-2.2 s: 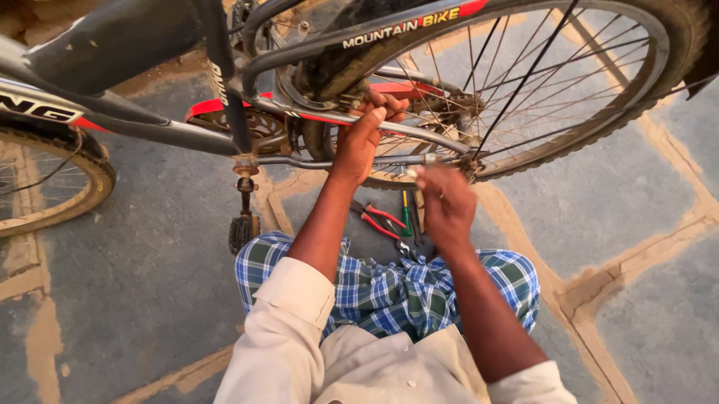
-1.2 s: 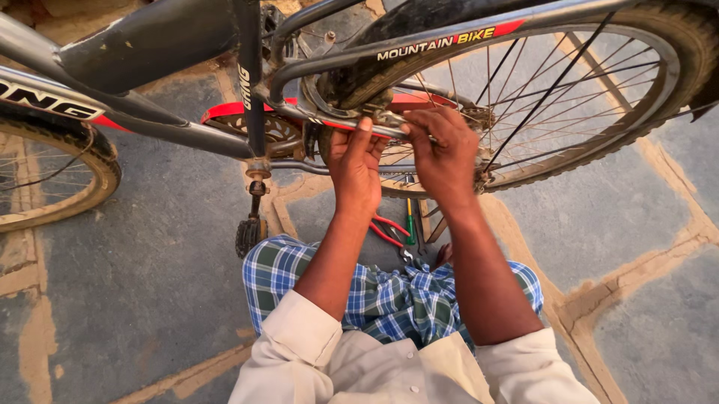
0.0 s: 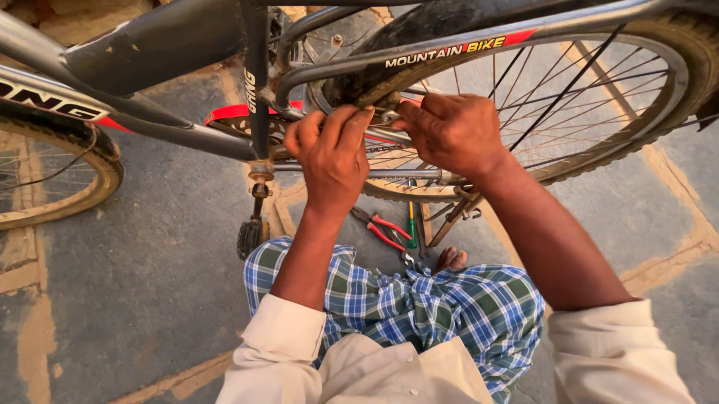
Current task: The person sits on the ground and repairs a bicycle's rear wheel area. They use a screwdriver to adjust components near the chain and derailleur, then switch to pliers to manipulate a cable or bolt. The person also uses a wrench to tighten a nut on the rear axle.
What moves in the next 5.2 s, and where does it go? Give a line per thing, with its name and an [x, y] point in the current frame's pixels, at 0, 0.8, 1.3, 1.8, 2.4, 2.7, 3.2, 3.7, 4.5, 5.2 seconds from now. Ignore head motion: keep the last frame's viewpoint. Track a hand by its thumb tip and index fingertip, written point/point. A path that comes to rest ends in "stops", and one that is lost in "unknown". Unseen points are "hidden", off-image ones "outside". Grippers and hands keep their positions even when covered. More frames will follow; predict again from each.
small silver open-ended wrench: [393, 116] [405, 111] [410, 117] [422, 123] [417, 128] [434, 130] [392, 146] [392, 148] [394, 154] [416, 142]
left hand: [359, 126]/[368, 110] [357, 128]/[365, 111] [365, 145]/[359, 139] [363, 129]/[365, 120] [365, 128]/[364, 115] [362, 126]/[371, 118] [364, 120]/[367, 123] [363, 121]/[368, 123] [365, 124]/[363, 115] [369, 126]/[364, 116]
right hand: [399, 122]/[400, 105] [408, 124]/[426, 108] [398, 114]/[401, 97] [397, 114]/[400, 98] [395, 120]/[397, 99] [404, 120]/[409, 108] [401, 140]/[381, 113] [396, 136]/[383, 114] [380, 132]/[382, 117] [396, 128]/[409, 109]

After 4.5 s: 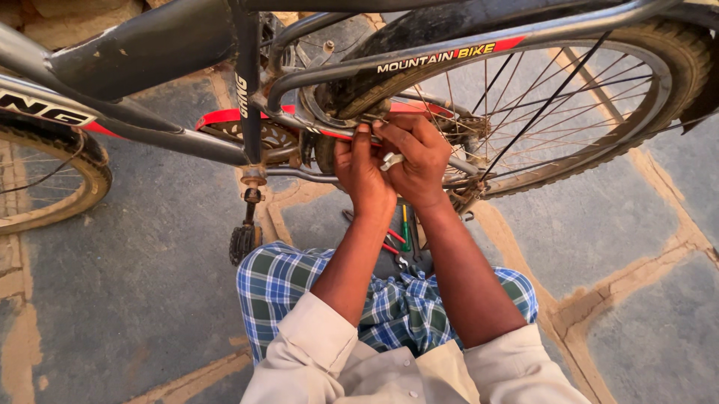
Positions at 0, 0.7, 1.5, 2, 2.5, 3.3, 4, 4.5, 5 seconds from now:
small silver open-ended wrench: [391, 160] [413, 148] [398, 139] [394, 130] [391, 125] [383, 115] [389, 119] [381, 122] [388, 122]
right hand: [377, 138]/[379, 123] [393, 134]/[406, 115] [406, 144]/[404, 123] [412, 135]/[403, 124] [408, 125]/[404, 118] [406, 121]/[401, 117] [413, 125]/[400, 115] [407, 126]/[397, 119] [405, 122]/[400, 115]

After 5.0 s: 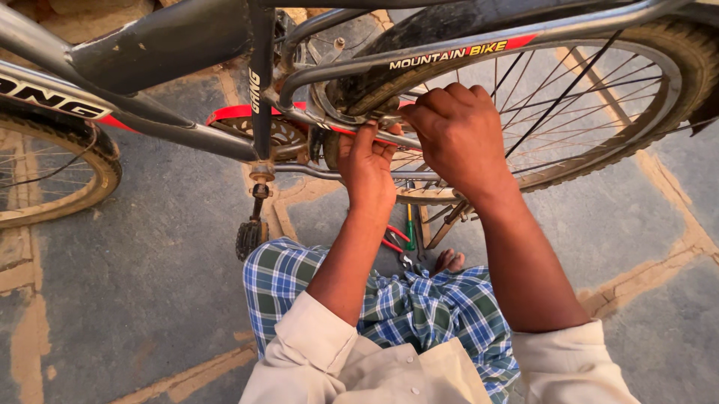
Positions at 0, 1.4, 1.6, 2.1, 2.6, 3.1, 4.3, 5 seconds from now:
small silver open-ended wrench: [393, 118] [423, 128] [428, 127] [418, 126] [404, 108] [404, 106] [400, 115] [385, 114]
left hand: [371, 123]/[368, 116] [368, 128]/[368, 118] [366, 127]/[372, 120] [371, 125]/[378, 118] [367, 126]/[376, 119] stops
right hand: [409, 118]/[405, 112] [427, 126]/[428, 114] [409, 135]/[428, 100] [414, 132]/[419, 114] [383, 101]/[392, 107] [388, 102]/[387, 104] [418, 120]/[415, 112] [415, 118]/[399, 111]

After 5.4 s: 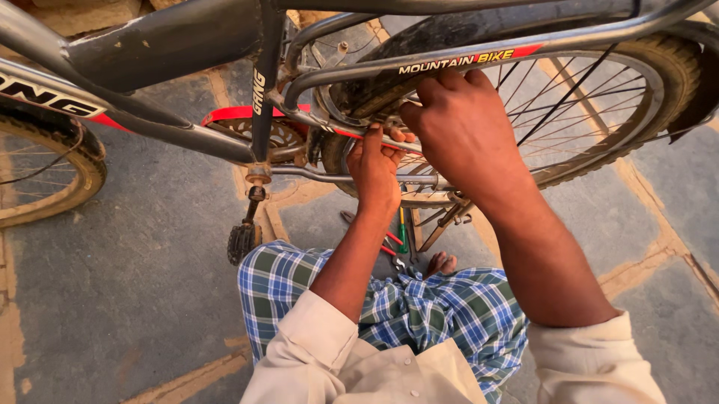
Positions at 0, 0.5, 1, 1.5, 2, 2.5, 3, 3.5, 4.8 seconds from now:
small silver open-ended wrench: [395, 119] [400, 115] [397, 118] [400, 122] [402, 123] [403, 123] [407, 126] [412, 122] [421, 111]
left hand: [376, 127]/[386, 130] [377, 127]/[387, 125] [377, 126]/[386, 129] [374, 126]/[384, 122] [375, 126]/[388, 124] [357, 121]/[381, 116] [364, 119]/[385, 118] [368, 118]/[390, 115] [360, 120]/[384, 117]
right hand: [422, 122]/[410, 116] [429, 120]/[414, 113] [423, 122]/[415, 117] [415, 129]/[411, 115] [414, 127]/[416, 119] [418, 126]/[418, 118] [420, 132]/[416, 121] [427, 128]/[421, 114] [404, 113]/[401, 112]

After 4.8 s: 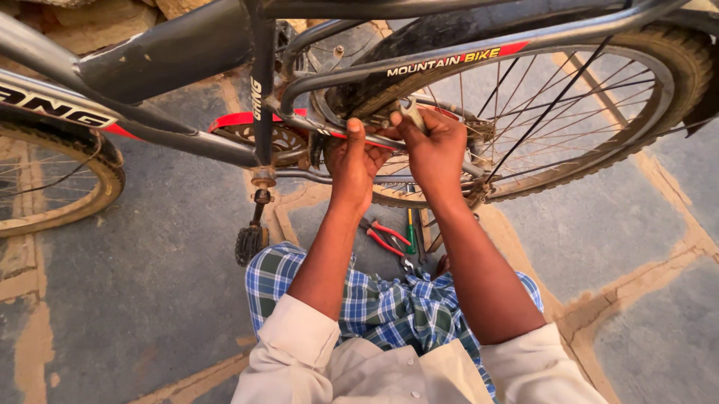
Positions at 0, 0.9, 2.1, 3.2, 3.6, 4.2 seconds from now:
small silver open-ended wrench: [412, 113] hidden [391, 240] [430, 221] [418, 212] [424, 219]
red-handled pliers: [384, 233] [384, 233] [372, 235] [393, 194] [388, 175] [393, 177]
left hand: [353, 124]/[379, 121] [377, 198]/[387, 195] [364, 227]/[356, 219] [378, 194]/[387, 179] [362, 173]/[379, 162] [353, 179]/[398, 177]
right hand: [394, 116]/[392, 115] [415, 128]/[409, 126] [385, 248]/[392, 254] [424, 236]/[416, 241] [413, 223]/[399, 234] [414, 233]/[401, 244]

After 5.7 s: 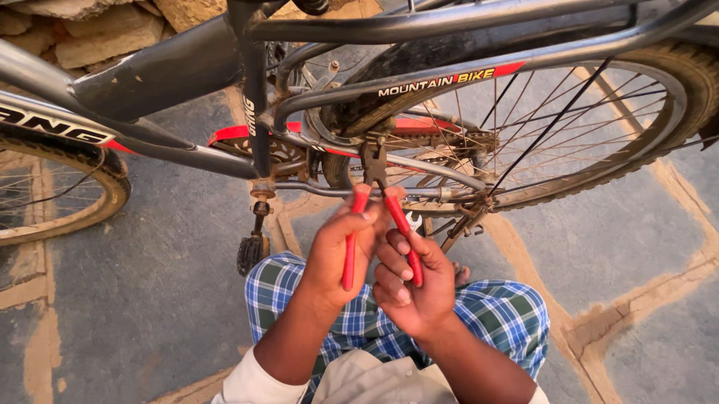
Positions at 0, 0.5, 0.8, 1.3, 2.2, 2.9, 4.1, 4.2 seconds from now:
small silver open-ended wrench: [412, 224] [420, 234] [433, 233] [439, 234] [440, 195] [431, 183] [396, 150] [396, 150]
left hand: [366, 217]/[382, 193] [362, 205]/[406, 188] [360, 191]/[400, 185] [362, 201]/[405, 184] [358, 203]/[402, 188] [358, 197]/[383, 192] [365, 205]/[397, 182] [366, 205]/[402, 181]
right hand: [416, 232]/[408, 250] [431, 239]/[397, 260] [422, 238]/[404, 239] [415, 238]/[401, 240] [441, 201]/[424, 203] [417, 190]/[413, 193] [412, 141]/[387, 117] [414, 142]/[387, 118]

